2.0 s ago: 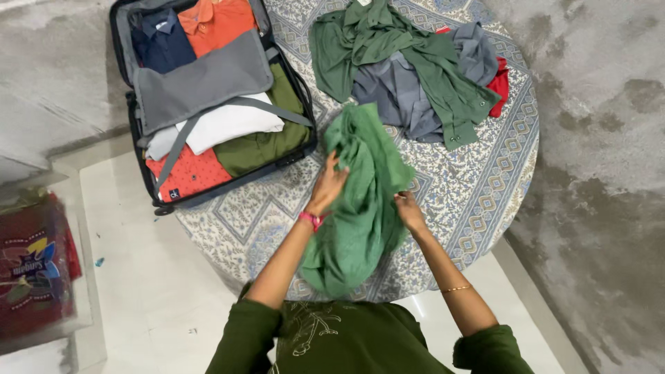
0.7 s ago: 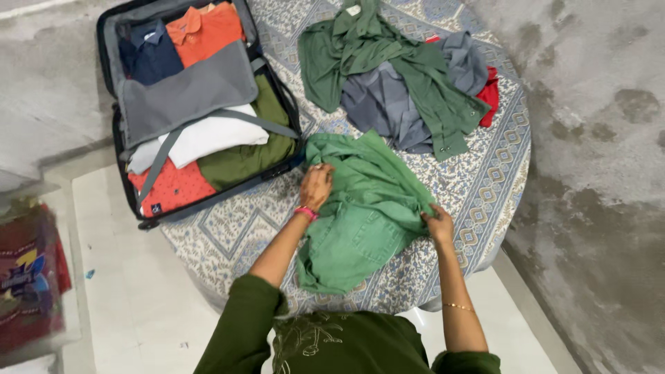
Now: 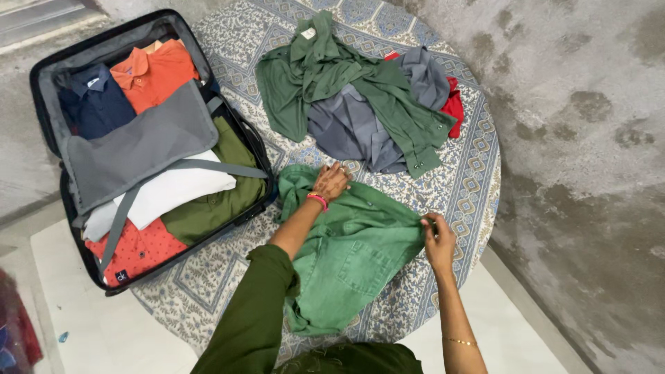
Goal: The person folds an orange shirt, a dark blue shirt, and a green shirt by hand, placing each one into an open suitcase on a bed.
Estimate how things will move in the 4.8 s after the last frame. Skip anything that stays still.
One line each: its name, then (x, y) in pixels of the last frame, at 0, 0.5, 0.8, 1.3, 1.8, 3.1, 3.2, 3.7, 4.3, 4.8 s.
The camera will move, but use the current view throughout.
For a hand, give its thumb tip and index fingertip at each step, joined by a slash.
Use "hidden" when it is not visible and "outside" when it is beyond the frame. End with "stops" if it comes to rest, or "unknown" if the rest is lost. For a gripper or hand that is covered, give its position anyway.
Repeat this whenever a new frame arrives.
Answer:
light green button-up shirt: (348, 247) (332, 270) (294, 314) (316, 258) (314, 264) (312, 280) stops
left hand: (351, 186)/(353, 173) (300, 230)/(294, 219) (247, 295)/(244, 284) (266, 207)/(255, 204) (304, 239)/(317, 224) (319, 238)/(314, 226) (319, 239)/(314, 225) (322, 245)/(315, 233) (319, 257)/(315, 248) (319, 256)/(316, 251)
right hand: (424, 221)/(427, 218) (372, 241)/(376, 238) (337, 281)/(332, 275) (374, 191)/(385, 190) (345, 244)/(331, 231) (326, 251)/(324, 245) (326, 250)/(327, 244) (326, 259)/(323, 249) stops

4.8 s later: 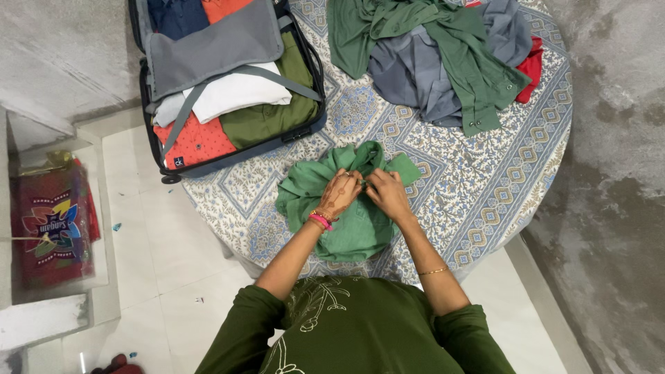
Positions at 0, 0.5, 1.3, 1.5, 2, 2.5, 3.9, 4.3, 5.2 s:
left hand: (360, 185)/(357, 180) (365, 176)/(364, 173) (356, 146)/(357, 135) (337, 162)/(341, 156) (339, 170)/(339, 165) (354, 175)/(354, 175) (353, 180)/(356, 178) (356, 180)/(355, 178) (345, 163)/(347, 152)
right hand: (367, 188)/(368, 181) (368, 177)/(371, 170) (360, 179)/(375, 168) (353, 180)/(367, 170) (365, 173)/(363, 173) (364, 176)/(364, 173) (358, 189)/(363, 182) (361, 185)/(363, 180) (361, 192)/(365, 188)

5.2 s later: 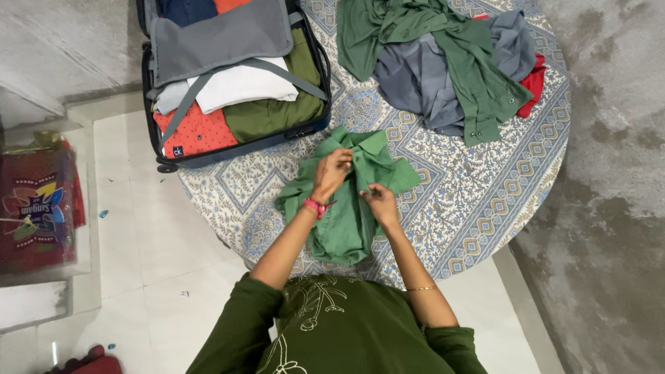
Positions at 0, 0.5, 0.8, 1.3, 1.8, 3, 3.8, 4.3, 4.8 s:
light green button-up shirt: (348, 195) (345, 194) (345, 194) (351, 184) (352, 182) (355, 186) (349, 187) (355, 182) (356, 181)
left hand: (348, 164)/(351, 152) (321, 187)/(323, 181) (328, 184)/(330, 182) (354, 191)/(354, 190) (354, 192)/(355, 190) (353, 169)/(354, 162) (321, 203)/(321, 200) (358, 205)/(357, 203) (358, 205)/(357, 203)
right hand: (361, 193)/(366, 190) (364, 208)/(364, 207) (361, 205)/(362, 205) (362, 194)/(365, 190) (364, 196)/(363, 190) (357, 201)/(360, 193) (360, 217)/(360, 218) (373, 206)/(376, 199) (364, 208)/(369, 205)

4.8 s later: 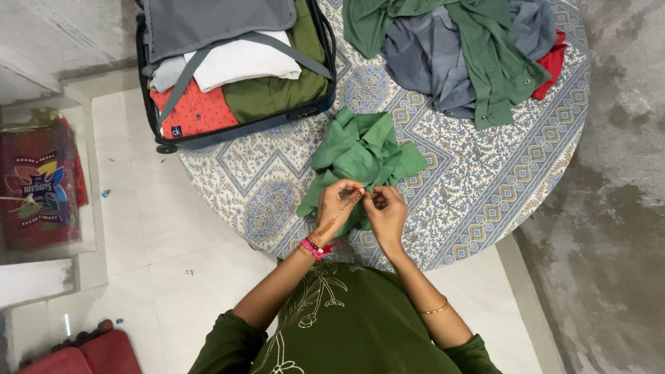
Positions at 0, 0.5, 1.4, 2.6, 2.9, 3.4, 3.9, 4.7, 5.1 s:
left hand: (361, 191)/(361, 188) (360, 191)/(360, 189) (360, 185)/(358, 184) (335, 182)/(337, 172) (328, 184)/(331, 175) (354, 195)/(355, 192) (368, 195)/(370, 192) (370, 194)/(372, 191) (366, 187)/(364, 184)
right hand: (367, 194)/(373, 191) (371, 198)/(370, 189) (366, 193)/(367, 189) (393, 189)/(390, 191) (393, 186)/(390, 189) (380, 196)/(381, 193) (383, 195)/(386, 192) (378, 199)/(378, 191) (369, 196)/(372, 191)

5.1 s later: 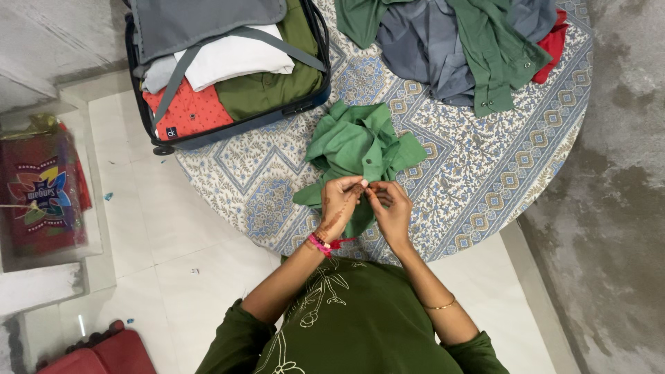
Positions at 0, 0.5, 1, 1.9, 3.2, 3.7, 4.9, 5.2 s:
light green button-up shirt: (359, 159) (362, 161) (365, 166) (366, 177) (359, 164) (361, 165) (361, 164) (353, 172)
left hand: (365, 182)/(363, 179) (370, 182)/(368, 177) (350, 151)/(350, 135) (328, 168)/(327, 159) (375, 203)/(376, 201) (372, 202)/(375, 200) (359, 204)/(351, 187) (317, 194)/(324, 194)
right hand: (369, 191)/(372, 185) (381, 181)/(377, 184) (393, 180)/(390, 176) (422, 183)/(421, 182) (384, 208)/(390, 203) (388, 212)/(385, 203) (369, 207)/(372, 206) (373, 193)/(373, 192)

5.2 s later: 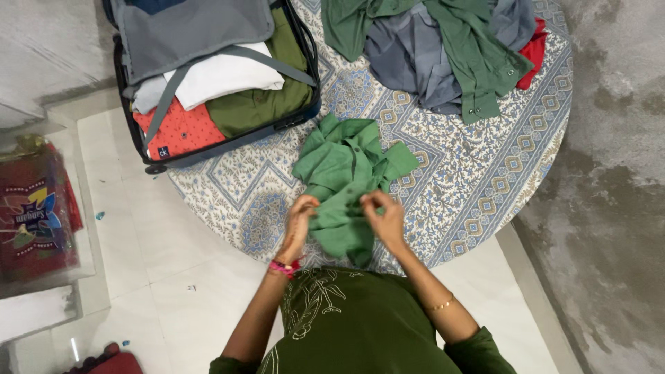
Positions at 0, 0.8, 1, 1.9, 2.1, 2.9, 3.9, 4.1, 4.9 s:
light green button-up shirt: (346, 182) (336, 184) (337, 192) (334, 192) (338, 182) (404, 80) (424, 165) (420, 161) (411, 165)
left hand: (312, 204)/(318, 204) (342, 207)/(343, 204) (342, 192)/(346, 195) (345, 187)/(337, 182) (329, 150)/(334, 143) (259, 92)/(265, 64) (331, 156)/(331, 148) (319, 111)/(318, 98) (316, 192)/(313, 187)
right hand: (366, 201)/(366, 201) (354, 217)/(345, 207) (377, 203)/(384, 189) (328, 254)/(308, 228) (338, 214)/(351, 184) outside (391, 229)/(396, 197) (398, 219)/(395, 192) (356, 199)/(352, 196)

